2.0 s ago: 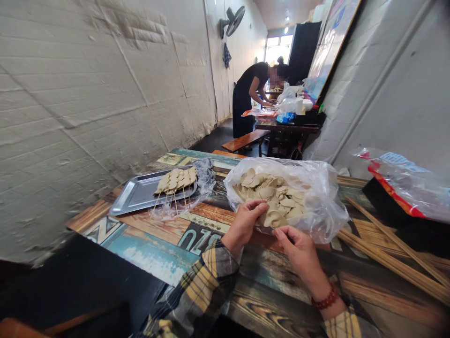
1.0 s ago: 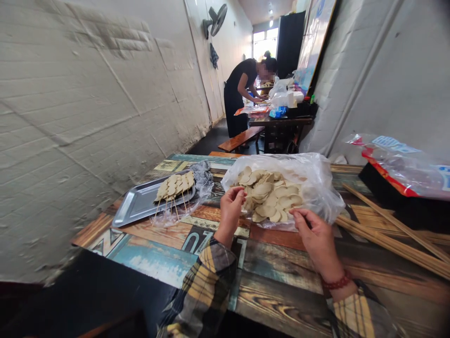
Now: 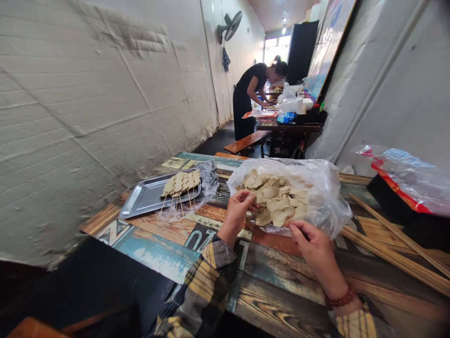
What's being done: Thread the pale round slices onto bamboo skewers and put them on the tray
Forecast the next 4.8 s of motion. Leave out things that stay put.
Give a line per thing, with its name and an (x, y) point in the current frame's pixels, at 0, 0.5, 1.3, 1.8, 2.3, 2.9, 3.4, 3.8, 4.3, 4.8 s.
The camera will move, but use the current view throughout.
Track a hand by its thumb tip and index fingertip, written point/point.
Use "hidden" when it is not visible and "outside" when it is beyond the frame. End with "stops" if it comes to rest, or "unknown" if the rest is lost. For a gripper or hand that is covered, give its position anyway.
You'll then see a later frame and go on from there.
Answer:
bamboo skewer: (287, 225) (276, 233) stops
pale round slice: (278, 218) (266, 226) (266, 226) (267, 225) (268, 223) hidden hidden hidden hidden hidden
right hand: (291, 226)/(285, 228) (280, 235)/(275, 237) stops

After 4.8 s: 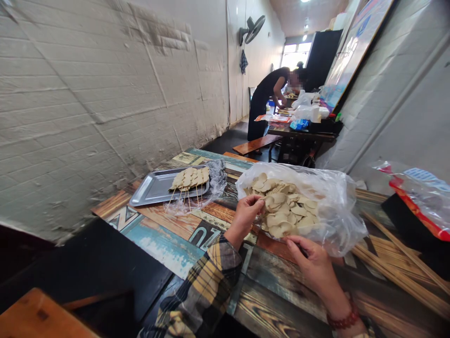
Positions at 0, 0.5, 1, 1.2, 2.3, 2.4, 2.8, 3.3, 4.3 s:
pale round slice: (263, 204) (264, 205) (266, 205) (268, 206) (266, 211) (266, 211) (267, 213) (267, 215) (265, 209)
left hand: (266, 202)/(266, 204) (266, 204)/(265, 209) (270, 203)/(269, 206) (271, 203)/(270, 205) (272, 207)/(269, 210) (273, 207)/(270, 210) (273, 208)/(269, 210) (273, 209)/(268, 208) (268, 200)/(269, 201)

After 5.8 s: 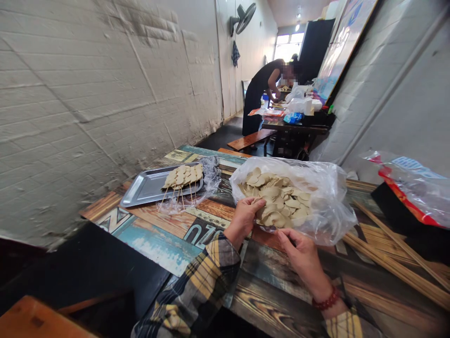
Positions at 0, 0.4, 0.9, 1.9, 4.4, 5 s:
bamboo skewer: (275, 230) (282, 225) (282, 224) (281, 225) (299, 221) (293, 226)
pale round slice: (261, 209) (269, 208) (276, 211) (277, 215) (282, 219) hidden
left hand: (269, 202)/(264, 206) (271, 202)/(270, 201) (276, 208)/(273, 209) (279, 209)/(278, 212) (267, 218)/(270, 219) (271, 205)/(268, 199)
right hand: (278, 232)/(273, 236) (285, 227)/(279, 231) (283, 227)/(277, 231) (283, 227)/(277, 233) (304, 222)/(297, 222) unknown

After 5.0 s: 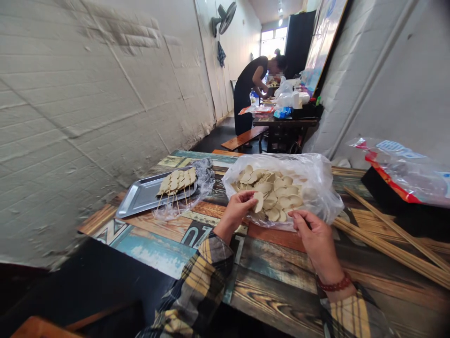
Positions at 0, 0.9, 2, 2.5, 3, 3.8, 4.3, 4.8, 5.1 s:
bamboo skewer: (284, 219) (275, 226) (272, 228) stops
pale round slice: (258, 202) (246, 190) (247, 190) (246, 189) (248, 191) (245, 194) (245, 197) stops
left hand: (261, 201)/(259, 195) (249, 198)/(249, 184) (248, 193)/(246, 188) (247, 192)/(245, 188) (249, 193)/(248, 190) (246, 192)/(244, 191) (247, 194)/(243, 193) (249, 195)/(246, 195) (248, 194)/(247, 194)

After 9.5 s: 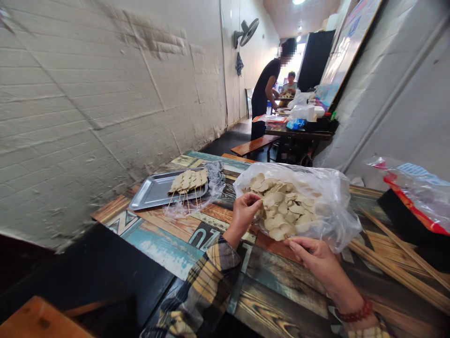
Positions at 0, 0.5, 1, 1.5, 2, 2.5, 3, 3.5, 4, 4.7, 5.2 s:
right hand: (288, 242)/(285, 251) (289, 243)/(285, 251) (288, 242)/(284, 249) (288, 239)/(282, 242) (286, 239)/(282, 243) (287, 240)/(281, 241) (285, 239)/(281, 246) (286, 241)/(281, 241) stops

